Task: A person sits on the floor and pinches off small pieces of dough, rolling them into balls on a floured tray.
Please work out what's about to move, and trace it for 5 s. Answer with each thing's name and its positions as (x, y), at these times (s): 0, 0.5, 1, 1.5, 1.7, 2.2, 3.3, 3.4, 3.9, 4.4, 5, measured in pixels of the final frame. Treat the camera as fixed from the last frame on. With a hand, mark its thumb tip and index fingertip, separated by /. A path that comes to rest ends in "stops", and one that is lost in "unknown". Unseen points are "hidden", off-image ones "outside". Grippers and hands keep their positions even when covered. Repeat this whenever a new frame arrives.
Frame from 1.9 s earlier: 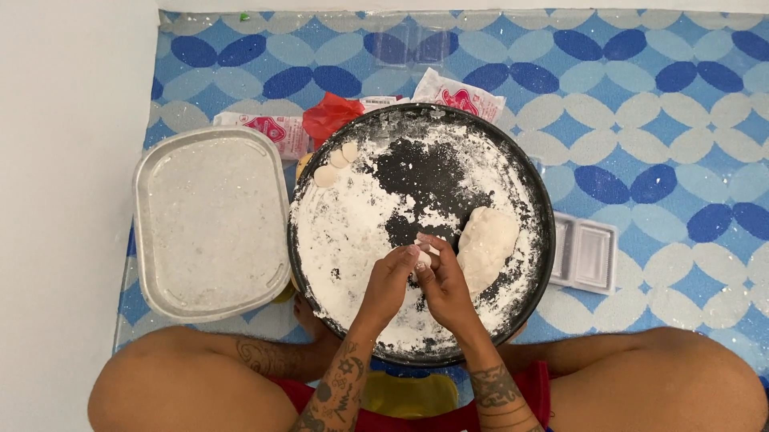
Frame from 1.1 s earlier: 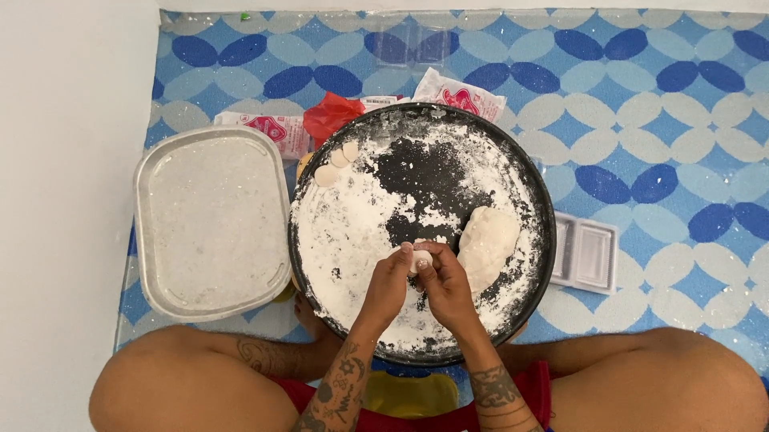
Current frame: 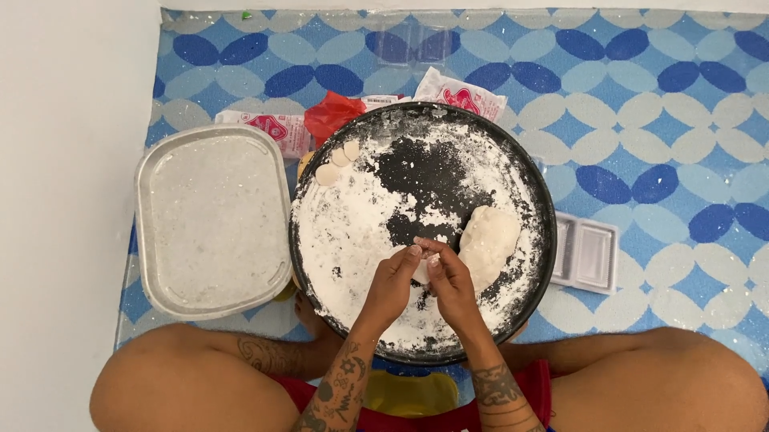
small flattened dough disc: (422, 269) (427, 257) (423, 258) (418, 260) (420, 252) (348, 178) (360, 138) (361, 139) stops
short strip of dough: hidden hidden hidden hidden hidden (424, 244) (425, 249) (425, 252) (432, 252) (431, 273) (419, 279)
left hand: (416, 244)/(437, 253) (417, 246)/(435, 272) (416, 245)/(432, 269) (412, 243)/(428, 265) (416, 246)/(422, 243) (365, 188)/(358, 180) (360, 148)/(351, 131) (357, 155)/(350, 139) (434, 225)/(431, 227) (425, 248)/(428, 253) (391, 241)/(408, 263)
right hand: (436, 258)/(422, 245) (431, 256)/(422, 241) (423, 262)/(416, 243) (421, 265)/(426, 233) (428, 262)/(432, 234) (423, 256)/(421, 239) (429, 272)/(437, 242) (426, 272)/(437, 242) (434, 257)/(441, 237) (428, 266)/(421, 253) (411, 286)/(407, 276)

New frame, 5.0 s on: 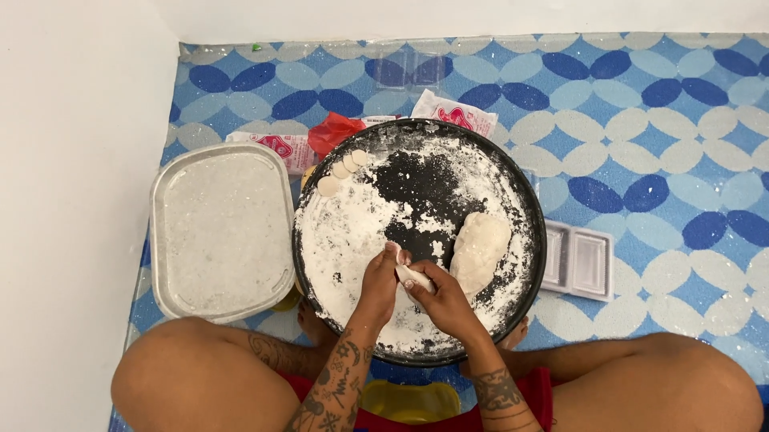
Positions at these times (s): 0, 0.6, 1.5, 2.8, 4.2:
small flattened dough disc: (394, 250) (405, 240) (395, 251) (412, 256) (345, 253)
left hand: (387, 243)/(404, 263) (405, 241)/(419, 254) (399, 252)/(393, 251) (410, 253)/(412, 255) (351, 259)/(351, 259)
right hand: (407, 284)/(403, 275) (442, 263)/(431, 261) (410, 263)/(402, 272) (413, 270)/(418, 246) (415, 262)/(414, 248)

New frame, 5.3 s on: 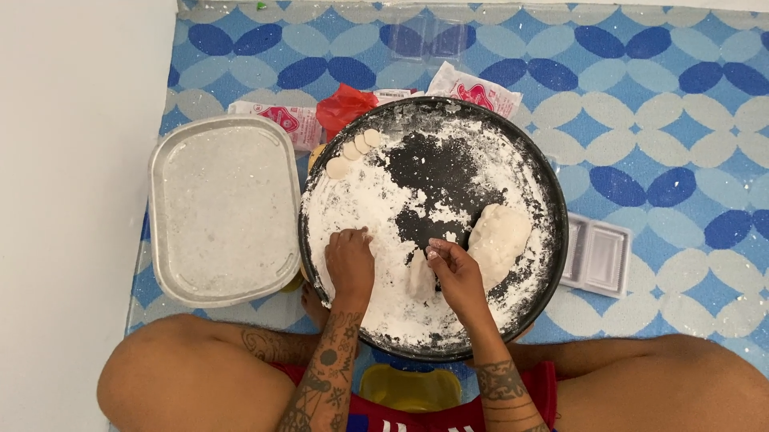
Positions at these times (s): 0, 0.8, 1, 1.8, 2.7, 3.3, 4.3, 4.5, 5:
small flattened dough disc: (364, 236) (354, 247) (348, 243) (430, 254) (433, 251) (438, 252) (437, 259) stops
left hand: (367, 237)/(366, 231) (362, 247)/(346, 253) (354, 249)/(345, 248) (428, 254)/(431, 251) (421, 250)/(434, 234) (431, 248)/(449, 264) (432, 251)/(445, 245) (429, 248)/(445, 242) (423, 244)/(446, 251)
right hand: (432, 256)/(431, 241) (430, 257)/(429, 243) (430, 262)/(428, 248) (442, 249)/(434, 249) (449, 250)/(440, 247) (447, 250)/(437, 233) (447, 249)/(435, 249) (446, 253)/(443, 229) (458, 253)/(438, 228)

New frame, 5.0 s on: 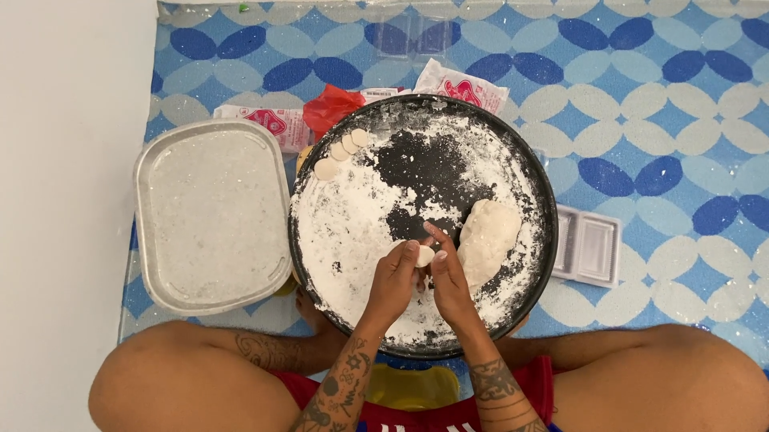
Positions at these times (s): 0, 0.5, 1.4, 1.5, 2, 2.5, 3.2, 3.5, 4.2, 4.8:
left hand: (412, 242)/(435, 249) (419, 246)/(437, 250) (417, 242)/(432, 263) (416, 247)/(436, 254) (419, 244)/(438, 265) (411, 247)/(434, 248) (413, 244)/(434, 260) (415, 242)/(427, 233) (410, 240)/(431, 272) (429, 246)/(438, 261)
right hand: (446, 250)/(427, 226) (442, 248)/(428, 227) (445, 245)/(424, 247) (438, 249)/(424, 235) (434, 252)/(430, 232) (428, 255)/(424, 238) (439, 251)/(416, 244) (429, 254)/(423, 246) (420, 258)/(426, 238) (445, 251)/(430, 232)

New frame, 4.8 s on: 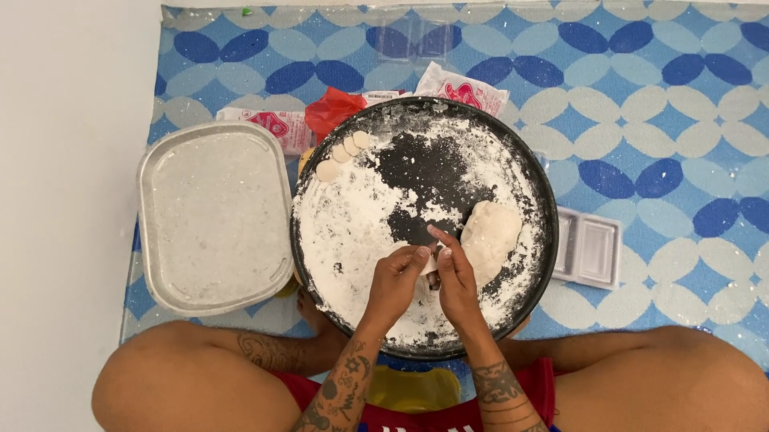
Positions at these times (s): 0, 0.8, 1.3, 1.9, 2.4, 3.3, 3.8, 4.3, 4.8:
left hand: (429, 246)/(439, 261) (419, 241)/(432, 259) (428, 248)/(442, 271) (419, 245)/(436, 257) (418, 245)/(434, 268) (412, 242)/(428, 244) (421, 245)/(429, 240) (415, 247)/(427, 243) (410, 243)/(430, 270)
right hand: (445, 251)/(431, 233) (425, 254)/(419, 245) (445, 249)/(423, 237) (436, 255)/(428, 233) (434, 257)/(420, 234) (431, 260)/(428, 236) (430, 257)/(427, 246) (425, 260)/(424, 238) (424, 260)/(430, 238)

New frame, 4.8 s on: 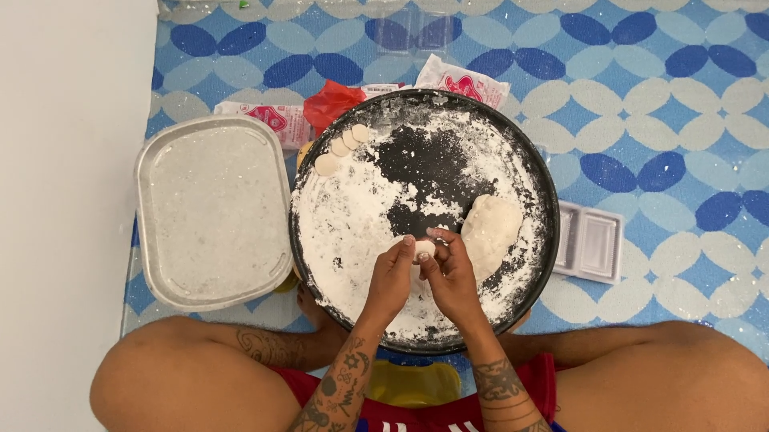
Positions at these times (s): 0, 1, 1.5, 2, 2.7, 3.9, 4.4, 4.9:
short strip of dough: hidden (412, 274) (412, 274) (412, 259) (426, 244) (417, 290) (423, 258) (416, 261)
small flattened dough disc: (424, 250) (422, 248) (367, 126) (374, 122) stops
small pinch of dough: hidden hidden hidden hidden hidden (362, 222) (395, 245) (389, 234)
left hand: (409, 238)/(429, 265) (417, 241)/(421, 241) (370, 131)/(368, 132) (362, 126)/(368, 112) (421, 210)/(426, 208) (352, 218)/(365, 216) (394, 233)/(404, 238) (390, 238)/(370, 199)
right hand: (424, 256)/(430, 233) (442, 245)/(432, 227) (415, 251)/(414, 236) (399, 268)/(421, 242) (426, 252)/(431, 226) (407, 292)/(404, 283) (412, 266)/(423, 249) (411, 259)/(422, 244)

